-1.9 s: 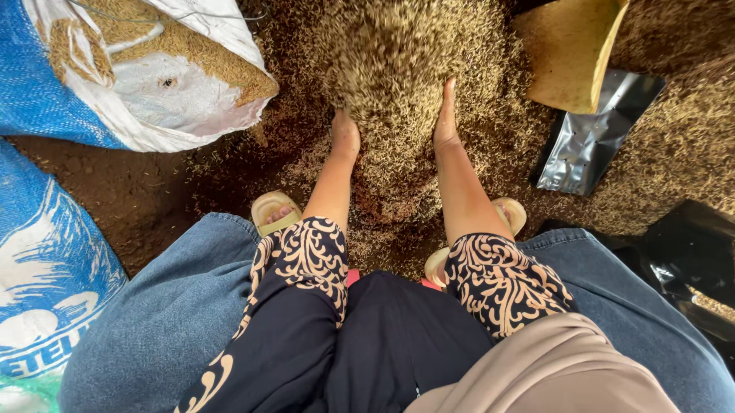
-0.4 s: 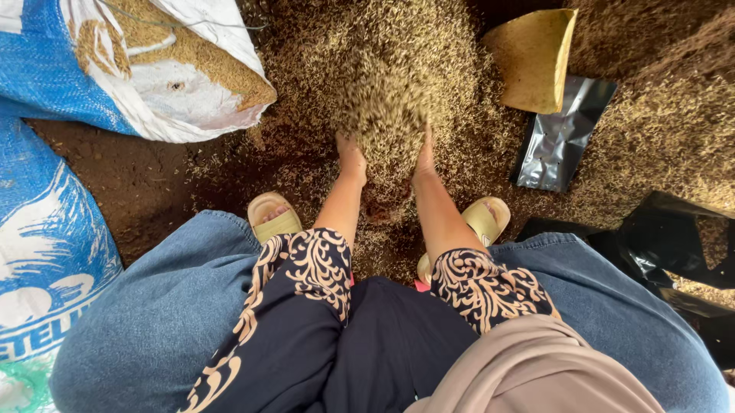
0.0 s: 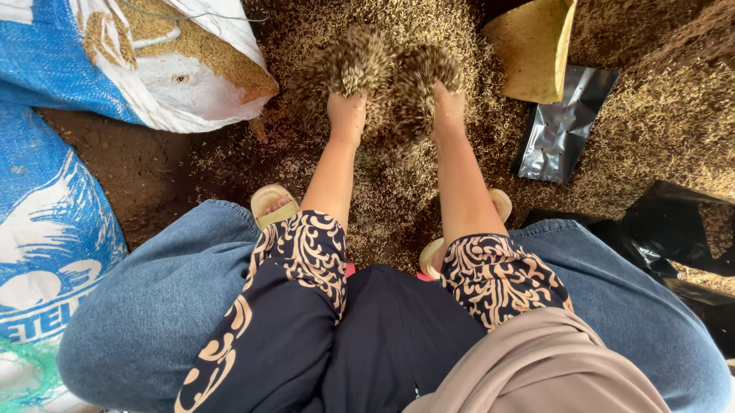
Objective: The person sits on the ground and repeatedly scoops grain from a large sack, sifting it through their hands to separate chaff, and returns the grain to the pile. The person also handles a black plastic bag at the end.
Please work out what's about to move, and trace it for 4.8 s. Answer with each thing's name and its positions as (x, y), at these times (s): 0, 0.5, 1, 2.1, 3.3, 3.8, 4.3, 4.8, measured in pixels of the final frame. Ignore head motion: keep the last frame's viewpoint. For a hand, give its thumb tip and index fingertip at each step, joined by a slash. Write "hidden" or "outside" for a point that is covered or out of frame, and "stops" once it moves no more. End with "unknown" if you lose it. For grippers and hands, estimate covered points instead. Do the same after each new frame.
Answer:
rice husk and soil mixture: (390, 75) (399, 82) (392, 97) (381, 40) stops
open blue and white sack of husks: (144, 60) (144, 60) (144, 60) (144, 60) (176, 75) (175, 72) (145, 70) (128, 63)
left hand: (362, 89)/(357, 93) (358, 128)/(321, 132) (366, 141)/(345, 156) (328, 97)/(312, 99) (299, 113)/(294, 123) (293, 121)/(284, 122) (298, 107)/(285, 108) (244, 51)/(203, 23)
right hand: (431, 76)/(457, 88) (450, 117)/(456, 133) (405, 146)/(422, 160) (392, 80)/(385, 70) (214, 81)/(185, 50) (260, 94)/(241, 85) (332, 108)/(325, 88) (332, 87)/(329, 75)

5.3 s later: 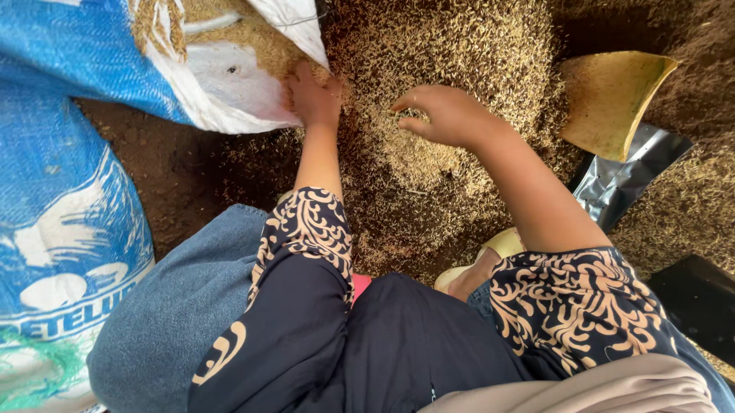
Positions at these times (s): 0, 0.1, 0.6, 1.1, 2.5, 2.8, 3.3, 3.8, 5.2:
rice husk and soil mixture: (448, 75) (448, 75) (433, 102) (430, 87) (427, 117) (433, 116) (439, 111) (436, 117) (434, 118)
left hand: (333, 81)/(304, 62) (339, 90)/(308, 70) (436, 140)/(422, 105) (339, 108)/(312, 99) (426, 128)/(433, 131) (437, 133)/(440, 130) (464, 139)/(463, 134) (421, 149)/(417, 129) (398, 122)/(382, 104)
right hand: (400, 123)/(396, 109) (403, 124)/(399, 108) (437, 124)/(436, 112) (514, 115)/(528, 108) (433, 156)/(437, 136) (450, 146)/(453, 136) (480, 136)/(457, 141) (472, 150)/(465, 143) (505, 128)/(506, 124)

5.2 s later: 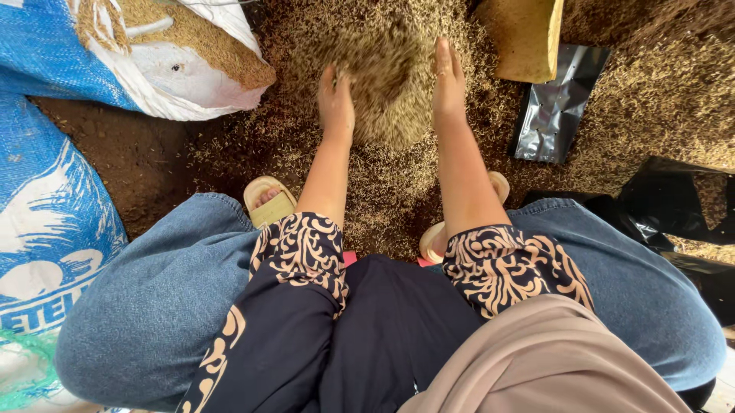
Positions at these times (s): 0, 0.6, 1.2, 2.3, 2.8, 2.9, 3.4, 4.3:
rice husk and soil mixture: (386, 75) (379, 80) (380, 80) (385, 77) (378, 86) (378, 88) (385, 68) (375, 30)
open blue and white sack of husks: (140, 52) (140, 52) (140, 52) (140, 52) (140, 52) (140, 52) (140, 52) (148, 66)
left hand: (345, 71)/(329, 61) (354, 127)/(334, 139) (343, 94)/(324, 89) (348, 121)/(326, 121) (370, 208)/(366, 211) (371, 181)/(372, 181) (335, 63)/(314, 48) (271, 116)/(279, 120)
right hand: (443, 52)/(448, 56) (402, 119)/(418, 140) (434, 79)/(449, 86) (430, 132)/(426, 147) (385, 216)/(383, 220) (378, 181)/(371, 186) (448, 25)/(432, 38) (206, 66)/(191, 30)

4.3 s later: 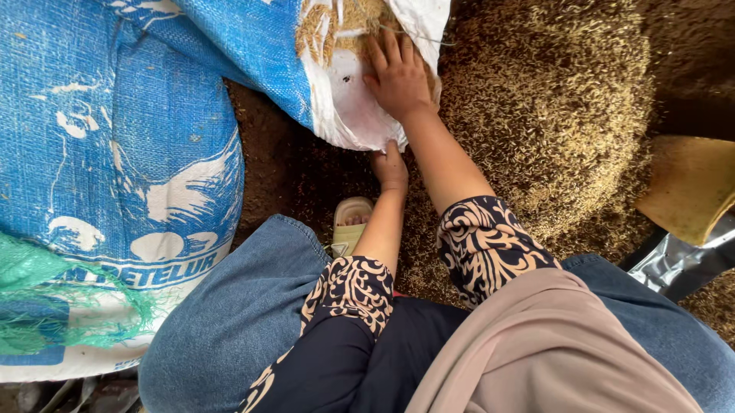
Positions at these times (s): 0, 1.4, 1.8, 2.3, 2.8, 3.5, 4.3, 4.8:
rice husk and soil mixture: (540, 109) (509, 141) (522, 161) (509, 148) (510, 151) (530, 143) (519, 143) (508, 141)
open blue and white sack of husks: (319, 60) (348, 93) stops
left hand: (391, 139)/(394, 142) (461, 145)/(428, 142) (540, 174)/(510, 149) (441, 179)/(406, 170) (506, 176)/(476, 152) (501, 152)/(486, 156) (491, 144)/(451, 127) (458, 140)/(445, 130)
right hand: (367, 78)/(371, 38) (554, 204)/(546, 218) (580, 201)/(539, 191) (555, 217)/(555, 225) (549, 194)/(561, 200) (590, 187)/(611, 164) (507, 198)/(490, 186) (507, 186)/(496, 176)

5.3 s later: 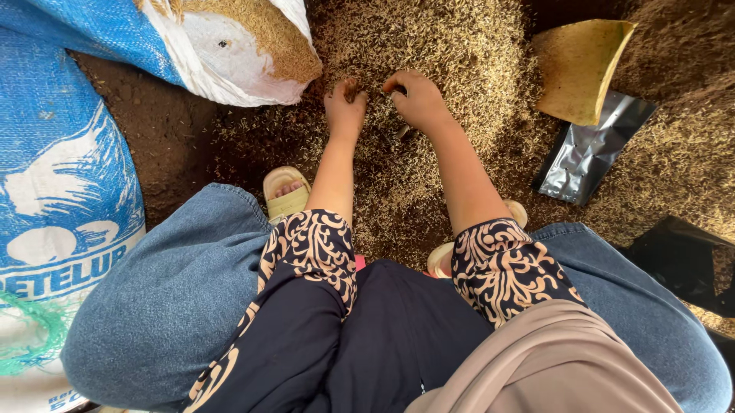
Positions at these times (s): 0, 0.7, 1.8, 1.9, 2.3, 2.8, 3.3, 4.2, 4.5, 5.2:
rice husk and soil mixture: (408, 75) (411, 87) (423, 23) (423, 23) (423, 23) (423, 23) (423, 23) (408, 79) (413, 81) (410, 69)
open blue and white sack of husks: (186, 39) (186, 39) (153, 1) outside outside outside outside (181, 4) stops
left hand: (364, 91)/(344, 81) (362, 153)/(353, 140) (307, 79)/(323, 91) (318, 90)/(335, 103) (322, 95)/(329, 92) (317, 98)/(322, 92) (317, 95)/(326, 93) (353, 92)/(326, 102) (390, 77)/(360, 79) (331, 89)/(304, 91)
right hand: (397, 96)/(387, 87) (378, 150)/(374, 146) (263, 45)/(252, 13) (250, 28)/outside (245, 51)/(238, 16) (255, 63)/(246, 35) (327, 90)/(314, 64) (453, 118)/(459, 129) (468, 95)/(463, 108) (505, 90)/(509, 101)

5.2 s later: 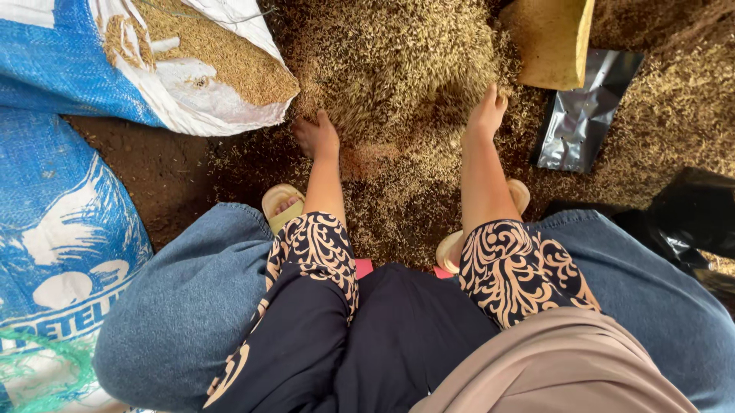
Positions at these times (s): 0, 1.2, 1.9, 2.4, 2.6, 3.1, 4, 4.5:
rice husk and soil mixture: (396, 75) (407, 82) (397, 82) (411, 75) (402, 75) (394, 71) (406, 77) (393, 79)
left hand: (321, 109)/(297, 114) (374, 54)/(371, 50) (355, 123)/(330, 139) (379, 68)/(368, 76) (361, 63)/(357, 70) (338, 125)/(304, 131) (391, 76)/(358, 88) (358, 143)/(333, 142)
right hand: (491, 81)/(500, 90) (448, 46)/(475, 58) (440, 120)/(454, 142) (458, 63)/(468, 87) (453, 51)/(461, 65) (463, 115)/(478, 127) (441, 67)/(468, 81) (439, 125)/(450, 147)

